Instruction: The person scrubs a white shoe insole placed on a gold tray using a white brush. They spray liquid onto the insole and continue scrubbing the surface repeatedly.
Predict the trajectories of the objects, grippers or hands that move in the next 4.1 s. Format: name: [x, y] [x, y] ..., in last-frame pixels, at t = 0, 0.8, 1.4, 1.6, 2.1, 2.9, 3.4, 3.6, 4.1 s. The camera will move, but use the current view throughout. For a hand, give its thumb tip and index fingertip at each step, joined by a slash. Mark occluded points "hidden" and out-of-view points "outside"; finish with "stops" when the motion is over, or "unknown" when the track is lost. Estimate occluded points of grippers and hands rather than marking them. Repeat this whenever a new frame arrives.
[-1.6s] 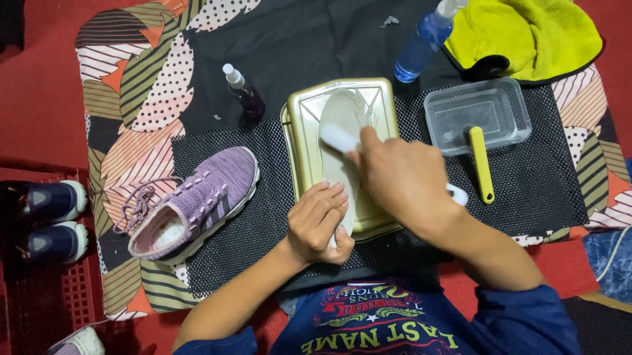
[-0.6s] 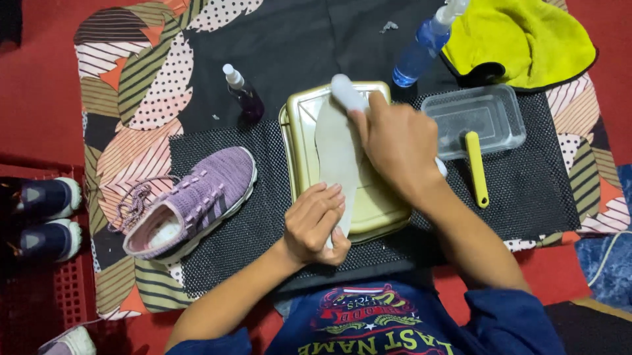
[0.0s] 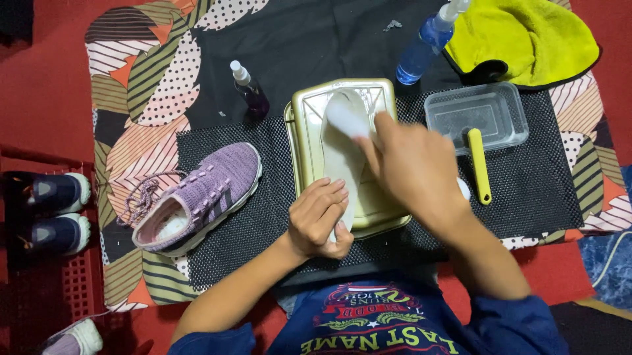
white scrub brush: [393, 150] [395, 133] [400, 173] [394, 115] [371, 169] [378, 189] stops
blue spray bottle: [428, 43] [428, 43] [428, 43] [428, 43] [428, 43] [427, 34] [447, 127] [452, 135] [445, 134]
right hand: [360, 139]/[384, 138] [363, 120]/[389, 120] [367, 163]/[390, 164] [365, 103]/[387, 107] [376, 171]/[378, 171] [400, 26]/outside [411, 146]/[385, 101] [409, 158]/[377, 115] [402, 156]/[374, 112]

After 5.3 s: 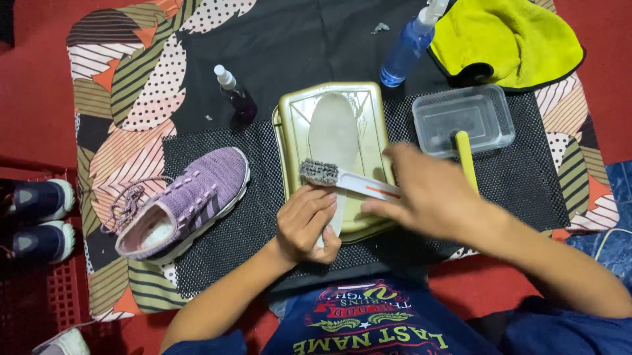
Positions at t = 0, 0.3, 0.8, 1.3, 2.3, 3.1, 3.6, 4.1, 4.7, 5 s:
white scrub brush: [363, 185] [368, 170] [386, 123] [384, 145] [374, 138] [382, 107] [382, 108] [382, 116] [377, 111] [372, 152]
right hand: [363, 209]/[388, 153] [379, 190]/[383, 169] [416, 146]/[395, 124] [391, 166]/[367, 142] [364, 154]/[369, 132] [362, 114]/[377, 102] [359, 116]/[378, 101] [369, 125]/[381, 110] [353, 116]/[363, 100] [358, 159]/[362, 142]

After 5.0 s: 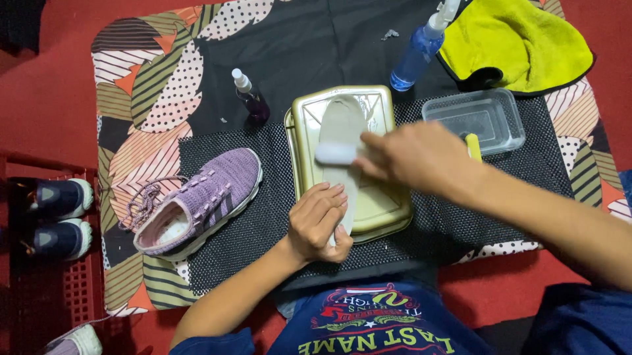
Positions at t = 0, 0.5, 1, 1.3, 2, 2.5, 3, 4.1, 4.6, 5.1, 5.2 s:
white scrub brush: [380, 158] [377, 154] [379, 152] [380, 156] [381, 133] [387, 125] [397, 133] [388, 182] [397, 147] [394, 163] [390, 186]
right hand: [366, 164]/[370, 147] [362, 161]/[368, 144] [364, 159]/[365, 138] [366, 169]/[364, 149] [363, 142]/[368, 124] [367, 136]/[375, 118] [374, 141]/[389, 124] [369, 188]/[384, 183] [381, 157]/[399, 144] [378, 173]/[399, 159] [373, 194]/[392, 183]

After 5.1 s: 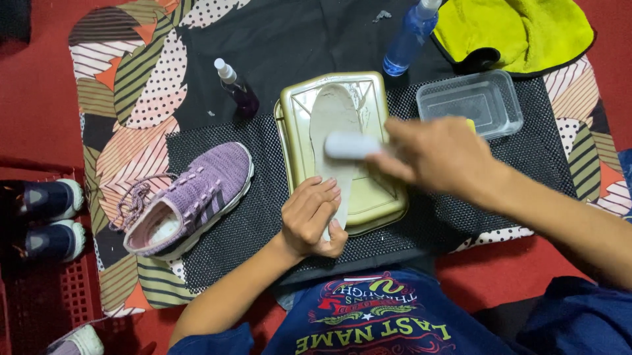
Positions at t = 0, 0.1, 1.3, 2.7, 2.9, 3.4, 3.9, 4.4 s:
white scrub brush: [391, 151] [387, 174] [369, 150] [380, 134] [389, 98] [372, 127] [392, 91] [388, 89]
right hand: [375, 162]/[396, 147] [370, 184]/[389, 171] [352, 159]/[356, 143] [365, 145]/[375, 130] [369, 105]/[390, 93] [355, 132]/[367, 120] [361, 112]/[382, 97] [356, 96]/[389, 91]

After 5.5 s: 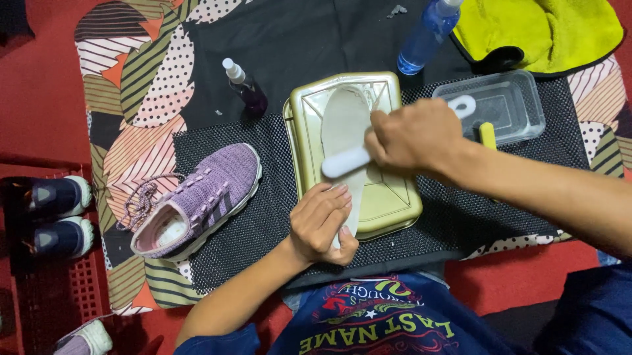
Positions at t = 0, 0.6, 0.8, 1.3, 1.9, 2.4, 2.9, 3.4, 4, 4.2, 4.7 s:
white scrub brush: [397, 136] [408, 110] [412, 89] [408, 91] [401, 121] [415, 111] [414, 126] [410, 132] [422, 143] [416, 176] [420, 126]
right hand: [377, 137]/[393, 134] [386, 108]/[405, 105] [387, 77]/[414, 81] [385, 78]/[409, 87] [381, 120]/[398, 117] [395, 102]/[418, 105] [396, 119]/[415, 117] [391, 127]/[408, 127] [393, 139]/[419, 138] [399, 180]/[413, 168] [403, 133]/[421, 122]

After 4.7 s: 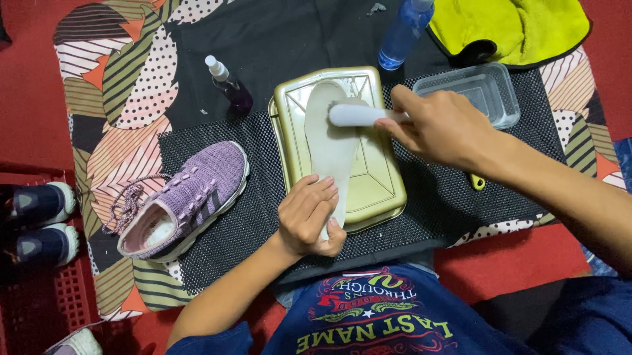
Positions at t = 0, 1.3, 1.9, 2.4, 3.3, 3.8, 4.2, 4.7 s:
white scrub brush: [401, 118] [375, 125] [371, 88] [375, 99] [372, 93] [380, 110] [375, 147] [374, 137]
right hand: [384, 126]/[401, 115] [352, 130]/[375, 128] [347, 85]/[370, 76] [349, 98]/[375, 85] [347, 91]/[373, 80] [352, 113]/[376, 108] [353, 155]/[372, 149] [361, 149]/[370, 131]

